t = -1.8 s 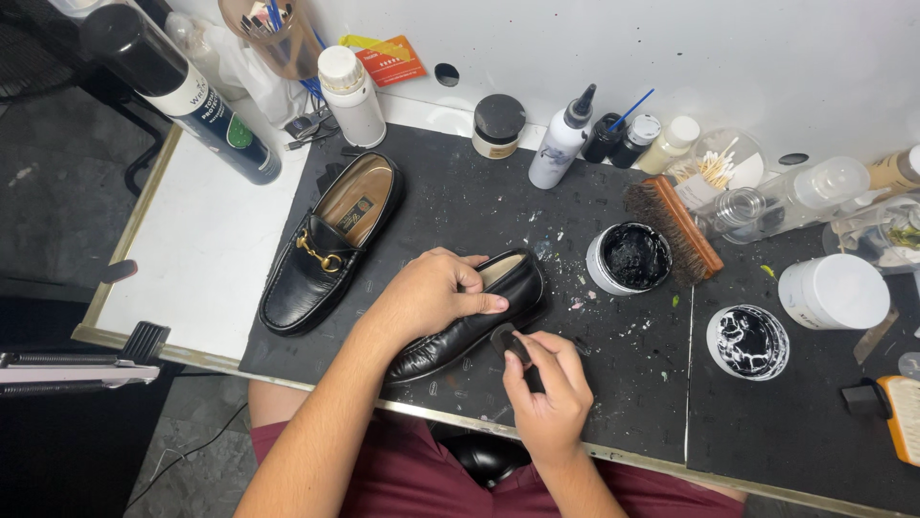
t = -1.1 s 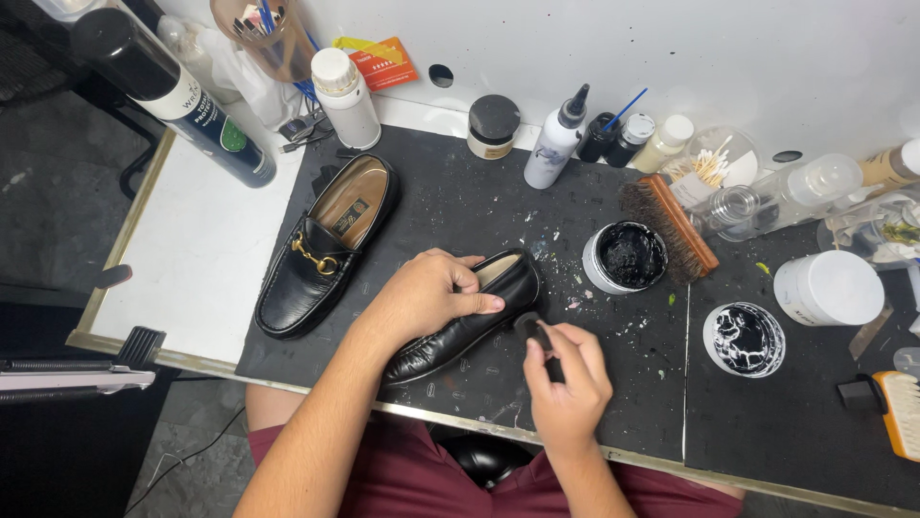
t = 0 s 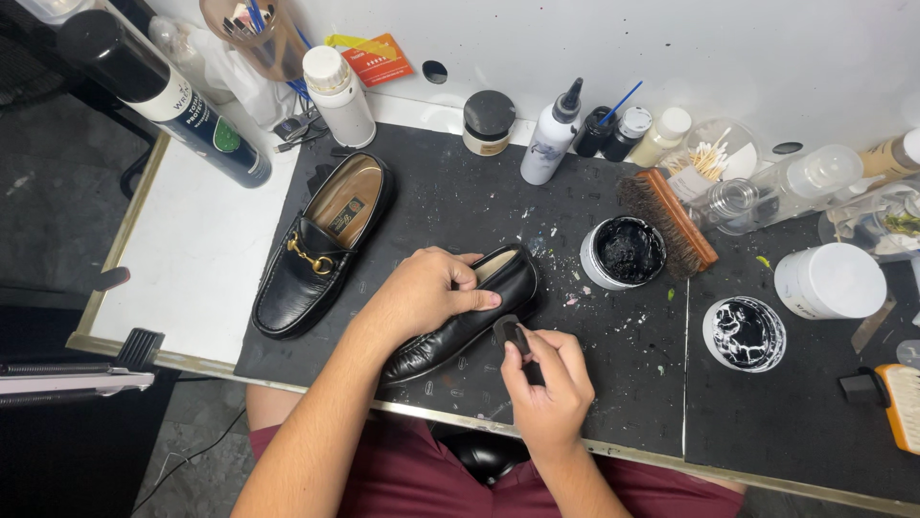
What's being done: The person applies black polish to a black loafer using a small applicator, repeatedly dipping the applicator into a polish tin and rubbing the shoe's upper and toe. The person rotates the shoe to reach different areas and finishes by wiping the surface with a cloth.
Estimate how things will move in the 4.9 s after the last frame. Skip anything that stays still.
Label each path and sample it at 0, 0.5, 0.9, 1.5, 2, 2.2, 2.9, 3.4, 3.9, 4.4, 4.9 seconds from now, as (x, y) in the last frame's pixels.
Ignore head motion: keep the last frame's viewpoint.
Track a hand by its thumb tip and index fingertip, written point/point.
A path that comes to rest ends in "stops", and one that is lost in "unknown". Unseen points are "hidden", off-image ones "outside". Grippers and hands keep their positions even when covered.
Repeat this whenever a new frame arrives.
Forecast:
small black polish applicator brush: (517, 342) (520, 339) (505, 350) (467, 381) (501, 355) (489, 357) (477, 368) (484, 363) (536, 360) (568, 337) (567, 335)
left hand: (497, 302)/(445, 306) (489, 301)/(449, 308) (490, 299)/(453, 306) (489, 300)/(453, 306) (489, 300)/(452, 307) (490, 299)/(453, 305) (491, 298)/(454, 305) (492, 298)/(454, 307) (490, 295)/(456, 303) (487, 281)/(451, 299) (465, 274)/(460, 245)
right hand: (515, 342)/(525, 324) (516, 340)/(526, 321) (495, 354)/(503, 334) (470, 376)/(476, 356) (498, 359)/(505, 341) (483, 364)/(490, 346) (475, 368)/(482, 350) (473, 370)/(480, 350) (534, 366)/(534, 351) (572, 346)/(570, 331) (572, 344)/(569, 333)

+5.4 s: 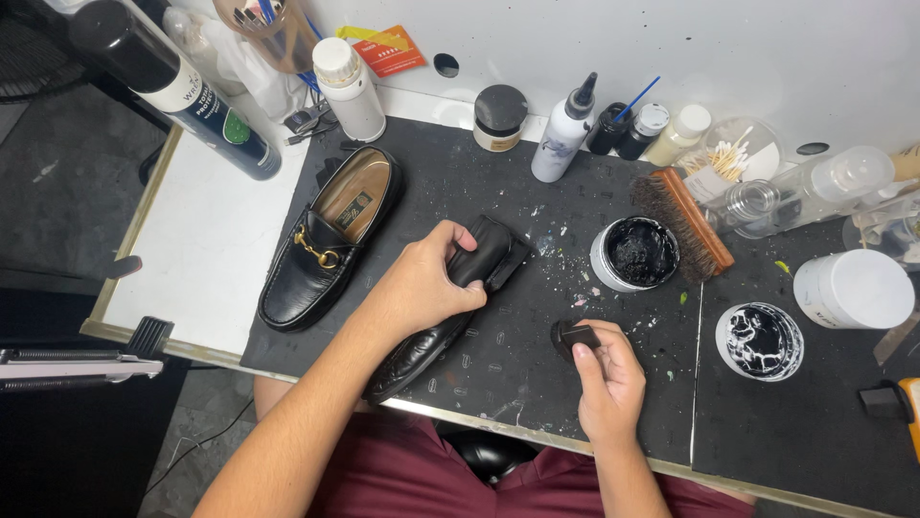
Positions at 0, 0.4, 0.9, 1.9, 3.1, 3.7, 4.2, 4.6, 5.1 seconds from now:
black leather loafer with gold horsebit: (446, 308) (448, 305) (448, 306) (445, 311) (467, 303) stops
small black polish applicator brush: (575, 338) (577, 337) (578, 337) (584, 337) (556, 286) (524, 340) (509, 360) (546, 360) (655, 258)
left hand: (480, 288)/(465, 249) (489, 277)/(465, 250) (502, 249)/(463, 257) (476, 263)/(495, 248) (476, 264)/(463, 237) (478, 259)/(468, 237) (481, 261)/(471, 238) (481, 262)/(469, 238) (525, 285)/(515, 277)
right hand: (579, 345)/(575, 334) (582, 345)/(577, 334) (583, 347)/(578, 335) (589, 347)/(584, 331) (555, 302)/(557, 282) (520, 346)/(524, 326) (511, 359)/(515, 338) (545, 356)/(551, 335) (654, 263)/(662, 247)

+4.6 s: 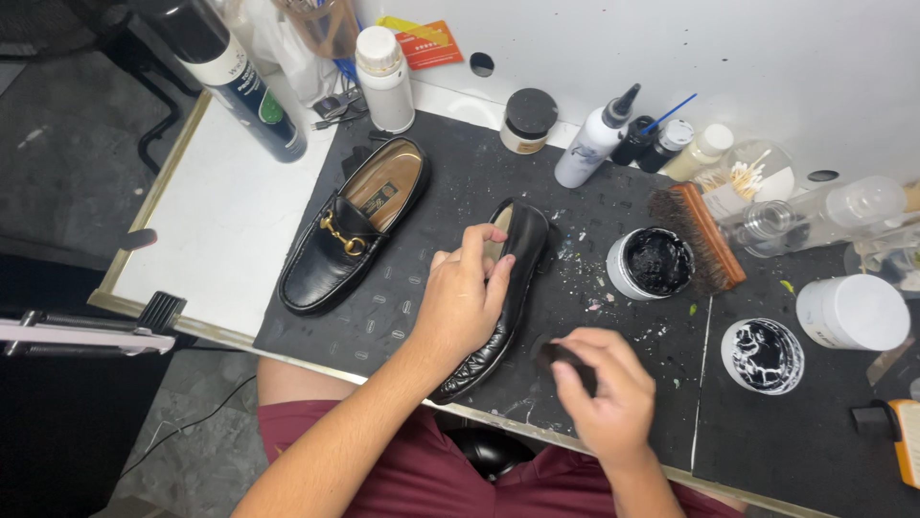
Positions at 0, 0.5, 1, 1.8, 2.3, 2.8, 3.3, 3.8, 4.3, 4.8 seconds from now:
black leather loafer with gold horsebit: (493, 302) (493, 299) (496, 309) (493, 304) (490, 297) (486, 285) (487, 286) (484, 286) (484, 287) (492, 287)
small black polish applicator brush: (566, 361) (674, 270) (667, 263) (681, 308) (627, 336) (541, 365) (539, 354) (529, 368) (527, 361) (679, 281)
left hand: (510, 261)/(500, 236) (549, 286)/(540, 278) (446, 258)/(445, 259) (541, 339)/(489, 279) (528, 321)/(472, 272) (508, 296)/(451, 254) stops
right hand: (565, 357)/(573, 337) (672, 275)/(682, 260) (661, 272)/(670, 258) (694, 321)/(685, 302) (634, 350)/(629, 326) (539, 372)/(544, 351) (534, 361)/(539, 341) (525, 370)/(529, 351) (522, 368)/(528, 349) (668, 290)/(683, 278)

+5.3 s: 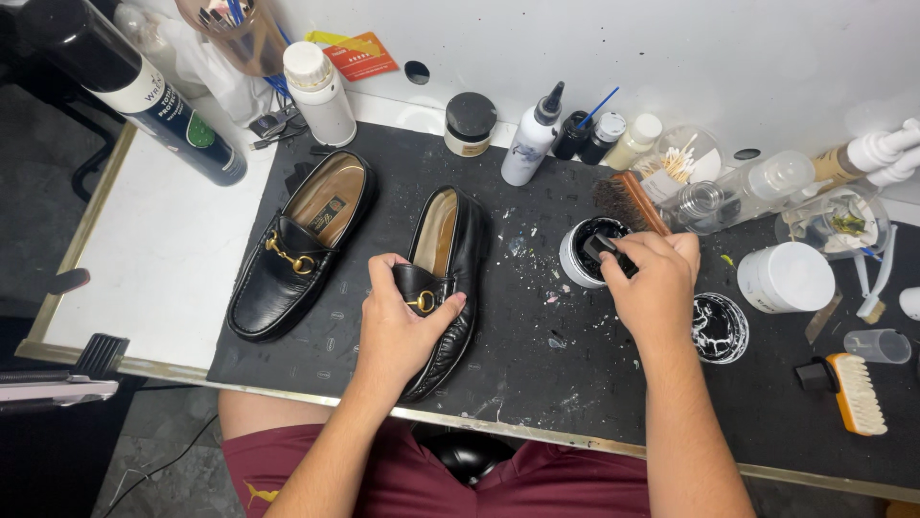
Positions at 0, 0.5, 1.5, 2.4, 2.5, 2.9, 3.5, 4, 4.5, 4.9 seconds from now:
black leather loafer with gold horsebit: (440, 292) (440, 287) (438, 279) (437, 278) (437, 277) (438, 277) (436, 275) (434, 275) (426, 285) (445, 285)
small black polish applicator brush: (607, 250) (604, 305) (492, 360) (464, 394) (476, 380) (469, 388) (503, 362) (462, 391) (640, 305) (608, 255)
left hand: (460, 297)/(402, 263) (464, 285)/(400, 256) (458, 274)/(372, 226) (456, 270)/(370, 222) (455, 270)/(369, 223) (456, 267)/(368, 223) (454, 267)/(369, 223) (454, 267)/(369, 223) (469, 299)/(388, 236) (480, 353)/(408, 277)
right hand: (601, 259)/(609, 244) (610, 318)/(606, 299) (489, 373)/(492, 350) (468, 394)/(474, 375) (472, 388)/(480, 370) (468, 393)/(477, 376) (497, 367)/(503, 348) (465, 397)/(468, 377) (623, 310)/(635, 300) (607, 262)/(613, 246)

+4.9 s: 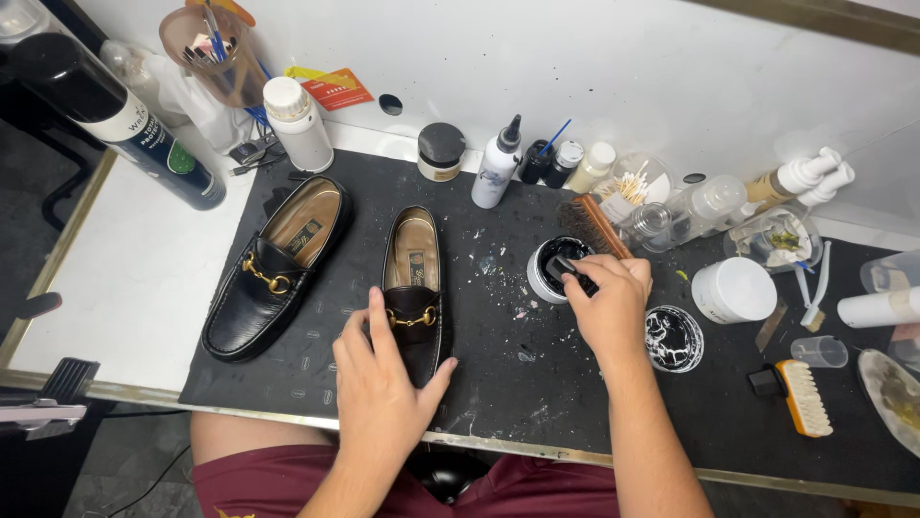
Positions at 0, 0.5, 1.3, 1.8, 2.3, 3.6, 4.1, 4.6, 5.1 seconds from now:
black leather loafer with gold horsebit: (415, 302) (410, 305) (415, 290) (419, 291) (421, 291) (430, 301) (434, 292) (429, 282) (429, 284)
small black polish applicator brush: (569, 272) (569, 267) (512, 353) (493, 360) (490, 364) (575, 268) (584, 268) (530, 361) (521, 359)
left hand: (451, 367)/(380, 295) (432, 372)/(438, 341) (418, 226)/(381, 198) (419, 226)/(379, 198) (420, 225)/(381, 198) (467, 294)/(450, 245) (456, 259)/(424, 221) (437, 231)/(395, 198) (435, 232)/(391, 199)
right hand: (568, 278)/(574, 264) (565, 275)/(572, 261) (517, 364)/(515, 345) (500, 372)/(503, 352) (495, 378)/(500, 356) (573, 274)/(578, 262) (581, 275)/(589, 264) (535, 374)/(541, 352) (522, 373)/(528, 351)

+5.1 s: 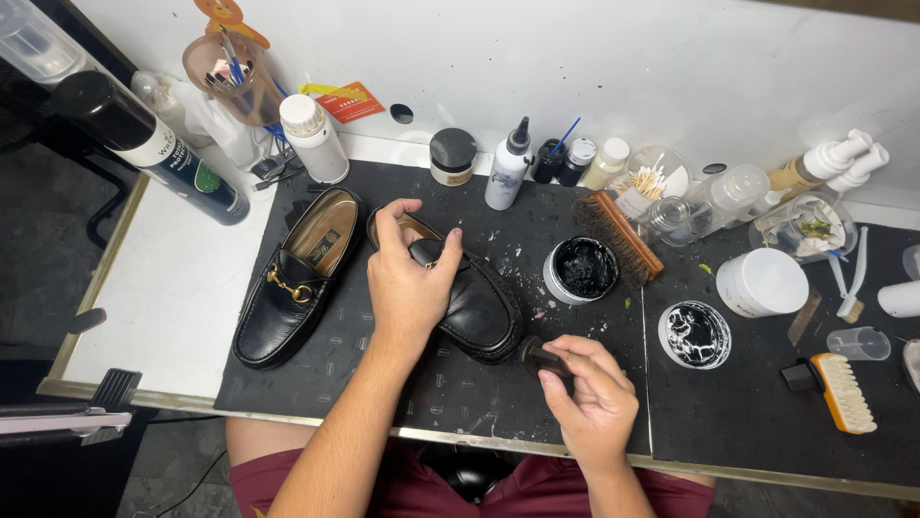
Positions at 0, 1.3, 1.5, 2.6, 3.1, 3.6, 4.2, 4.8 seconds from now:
black leather loafer with gold horsebit: (450, 285) (448, 286) (447, 287) (460, 367) (462, 386) (431, 339) stops
small black polish applicator brush: (543, 358) (542, 356) (524, 376) (595, 272) (592, 273) (599, 339) (569, 329) (562, 352)
left hand: (455, 234)/(412, 203) (454, 233)/(410, 203) (453, 232)/(409, 202) (496, 354)/(448, 302) (495, 445)/(520, 359) (452, 318)/(398, 261) (455, 323)/(400, 270) (452, 319)/(393, 269)
right hand: (544, 373)/(550, 351) (545, 369)/(552, 347) (521, 387)/(530, 367) (595, 277)/(600, 263) (591, 280)/(597, 268) (599, 351)/(597, 330) (576, 341)/(574, 319) (565, 360)/(567, 339)

